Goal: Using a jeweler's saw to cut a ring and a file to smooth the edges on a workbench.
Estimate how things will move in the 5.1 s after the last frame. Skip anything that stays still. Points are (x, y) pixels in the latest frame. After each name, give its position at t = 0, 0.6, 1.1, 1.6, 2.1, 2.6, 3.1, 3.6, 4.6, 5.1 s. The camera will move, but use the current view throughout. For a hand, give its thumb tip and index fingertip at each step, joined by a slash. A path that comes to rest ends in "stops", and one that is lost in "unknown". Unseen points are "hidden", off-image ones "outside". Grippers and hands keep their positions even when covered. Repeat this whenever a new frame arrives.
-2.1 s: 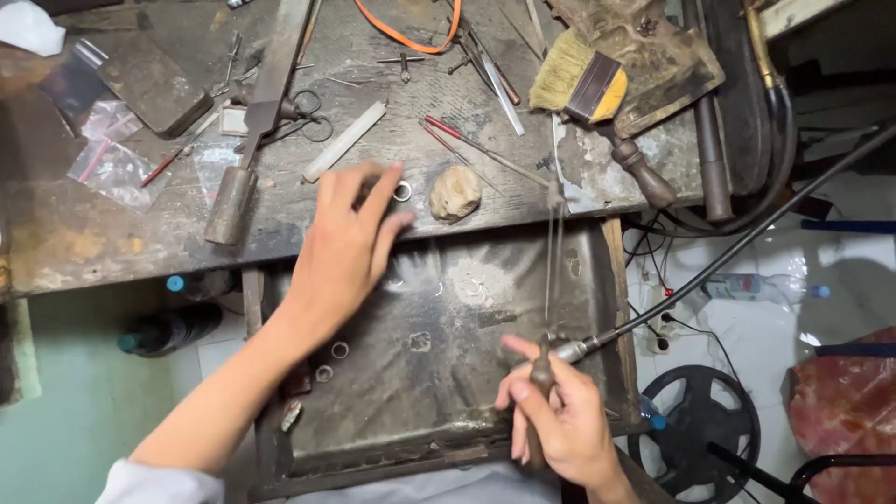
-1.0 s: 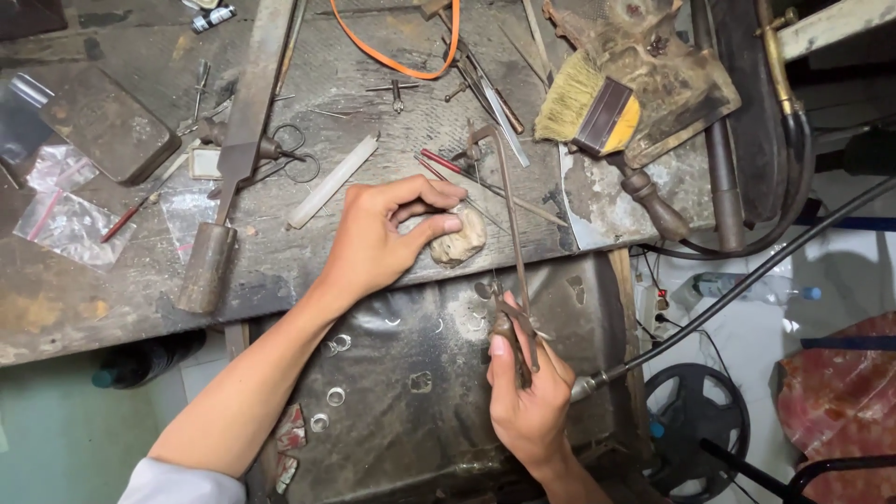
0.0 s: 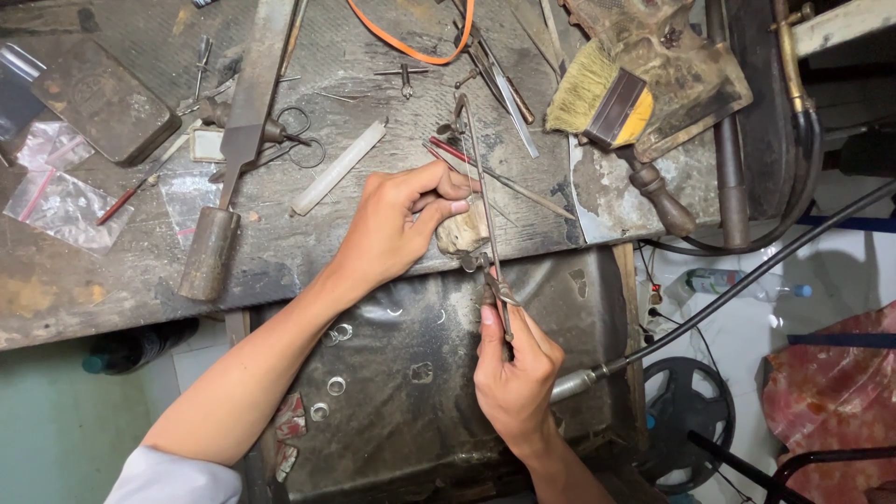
jeweler's saw: (489, 227) (484, 227) (475, 231) (474, 232) (515, 256) (487, 230) (488, 240) (490, 247) (558, 247) (539, 242)
left hand: (461, 202)/(452, 210) (458, 200)/(451, 208) (443, 197)/(448, 210) (447, 197)/(444, 212) (450, 199)/(448, 212) (457, 201)/(447, 211) (453, 200)/(445, 213) (452, 202)/(445, 212) (461, 197)/(463, 202) (470, 197)/(473, 174)
right hand: (488, 310)/(490, 283) (484, 313)/(485, 294) (485, 314)/(493, 278) (487, 317)/(493, 280) (506, 336)/(511, 303) (486, 315)/(491, 286) (484, 328)/(488, 298) (487, 332)/(484, 307) (519, 341)/(542, 298) (507, 339)/(537, 289)

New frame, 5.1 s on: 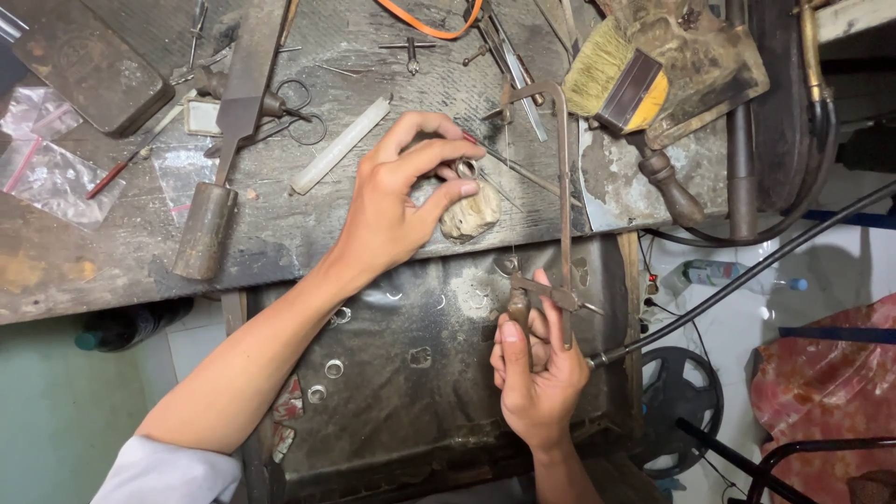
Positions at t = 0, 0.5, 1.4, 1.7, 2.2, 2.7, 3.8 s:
jeweler's saw: (546, 228) (496, 228) (483, 218) (477, 218) (475, 217) (474, 218) (564, 233)
silver ring: (466, 168) (485, 177) stops
left hand: (478, 180)/(483, 155) (474, 183)/(468, 186) (468, 185)/(458, 183) (458, 189)/(453, 193) (455, 190)/(450, 194) (454, 190)/(457, 194) (473, 182)/(473, 187)
right hand: (511, 327)/(543, 276) (500, 314)/(512, 279) (501, 305)/(505, 275) (494, 304)/(500, 275) (493, 304)/(496, 273) (489, 303)/(493, 272) (530, 329)/(542, 293)

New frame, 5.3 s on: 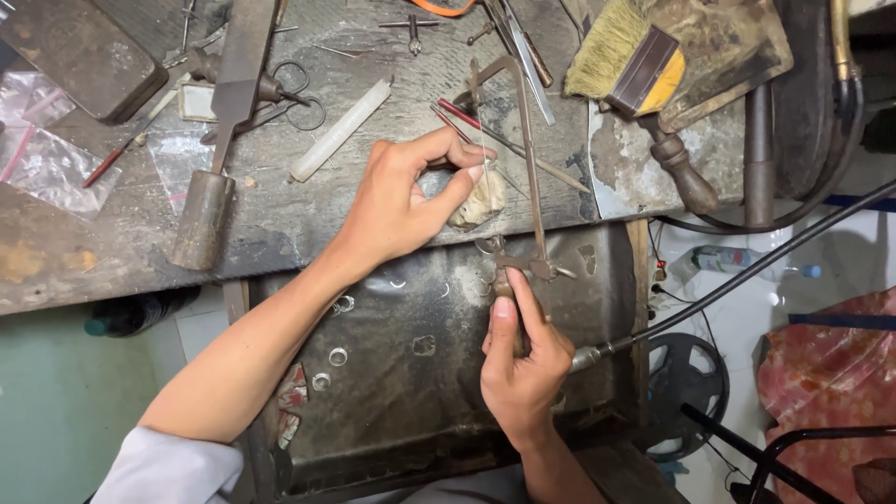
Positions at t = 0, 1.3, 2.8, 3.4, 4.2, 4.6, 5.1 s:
jeweler's saw: (524, 207) (500, 238) (566, 220) (592, 220) (543, 219) (530, 213) (515, 212)
left hand: (469, 171)/(467, 179) (475, 169)/(461, 179) (476, 174)/(475, 169) (482, 171)/(499, 140) (474, 161)/(487, 153) (476, 172)/(490, 159) (473, 170)/(471, 172)
right hand: (501, 306)/(509, 273) (492, 329)/(499, 309) (532, 318)/(545, 292) (542, 314)/(555, 289) (517, 314)/(530, 287) (512, 313)/(527, 284) (503, 307)/(513, 278)

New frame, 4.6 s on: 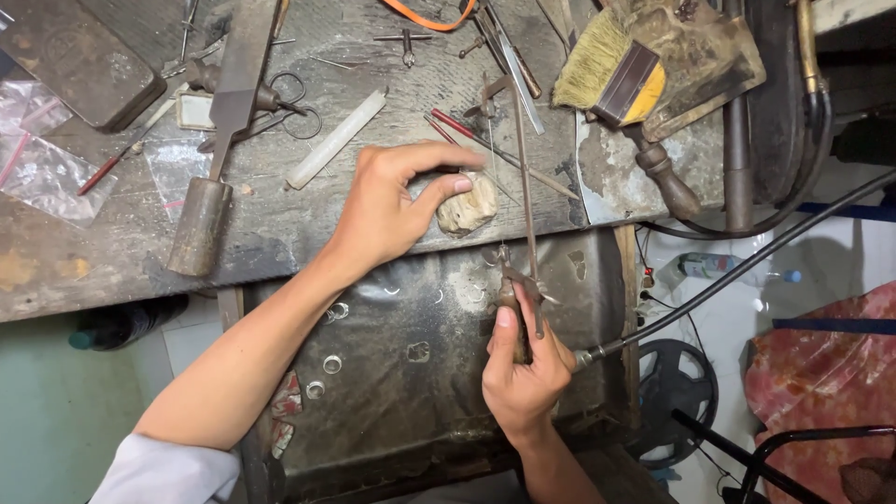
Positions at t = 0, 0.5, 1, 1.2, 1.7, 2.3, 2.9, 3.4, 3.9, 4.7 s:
jeweler's saw: (521, 217) (507, 217) (508, 215) (504, 215) (522, 215) (525, 238) (520, 247) (530, 209) (526, 197) (519, 203)
left hand: (469, 178)/(482, 165) (466, 176)/(464, 178) (465, 177)/(455, 185) (465, 177)/(457, 183) (461, 175)/(452, 185) (464, 175)/(458, 182) (458, 176)/(455, 189) stops
right hand: (505, 315)/(519, 287) (497, 309)/(506, 281) (495, 309)/(503, 279) (496, 309)/(503, 279) (499, 313)/(509, 275) (500, 333)/(513, 295) (501, 338)/(508, 305) (512, 310)/(517, 271) (504, 291)/(508, 252) (499, 302)/(506, 265)

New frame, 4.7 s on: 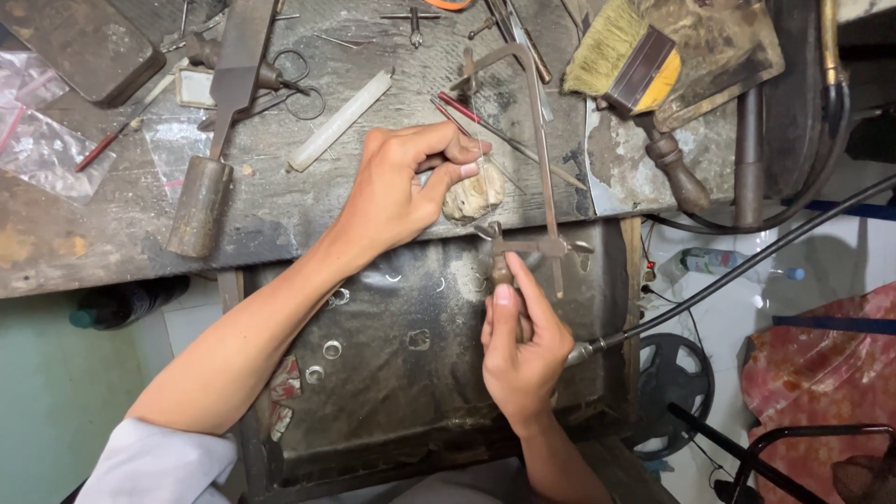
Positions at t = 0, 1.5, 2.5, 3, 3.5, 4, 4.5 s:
jeweler's saw: (526, 193) (571, 204) (540, 214) (487, 217) (482, 216) (475, 217) (490, 235)
left hand: (465, 165)/(456, 178) (474, 165)/(466, 172) (477, 164)/(486, 148) (468, 168)/(463, 169) (460, 171)/(457, 175) (473, 163)/(486, 148) (465, 167)/(452, 180)
right hand: (502, 294)/(511, 256) (522, 308)/(538, 282) (512, 310)/(529, 283) (505, 301)/(513, 276) (501, 298)/(513, 274) (496, 299)/(503, 276) (507, 324)/(520, 300)

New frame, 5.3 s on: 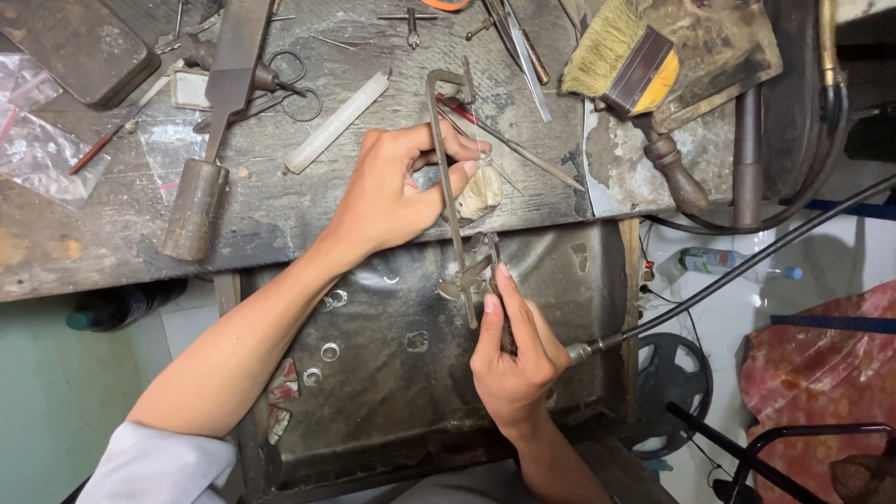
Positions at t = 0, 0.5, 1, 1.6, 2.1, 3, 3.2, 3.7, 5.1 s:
jeweler's saw: (462, 213) (467, 230) (488, 205) (503, 214) (494, 195) (527, 243) (562, 230) (545, 162) (561, 205)
silver ring: (483, 158) (484, 159) (484, 158) (480, 158) (479, 157) (480, 159) (482, 154) (472, 161) (439, 286)
yellow-handled paintbrush: (623, 59) (623, 59) (623, 59) (623, 59) (623, 59) (623, 59) (623, 59) (623, 59) (517, 307)
left hand: (460, 173)/(471, 166) (460, 171)/(479, 160) (461, 168)/(457, 177) (459, 168)/(461, 176) (462, 167)/(461, 177) (460, 168)/(465, 173) (472, 168)/(469, 168) (473, 169)/(478, 147) (442, 292)/(437, 270)
right hand: (494, 295)/(502, 271) (496, 313)/(506, 288) (500, 296)/(510, 267) (505, 315)/(515, 292) (499, 296)/(517, 273) (514, 337)/(529, 314) (565, 304)/(587, 288) (589, 232)/(602, 212) (530, 309)/(557, 283)

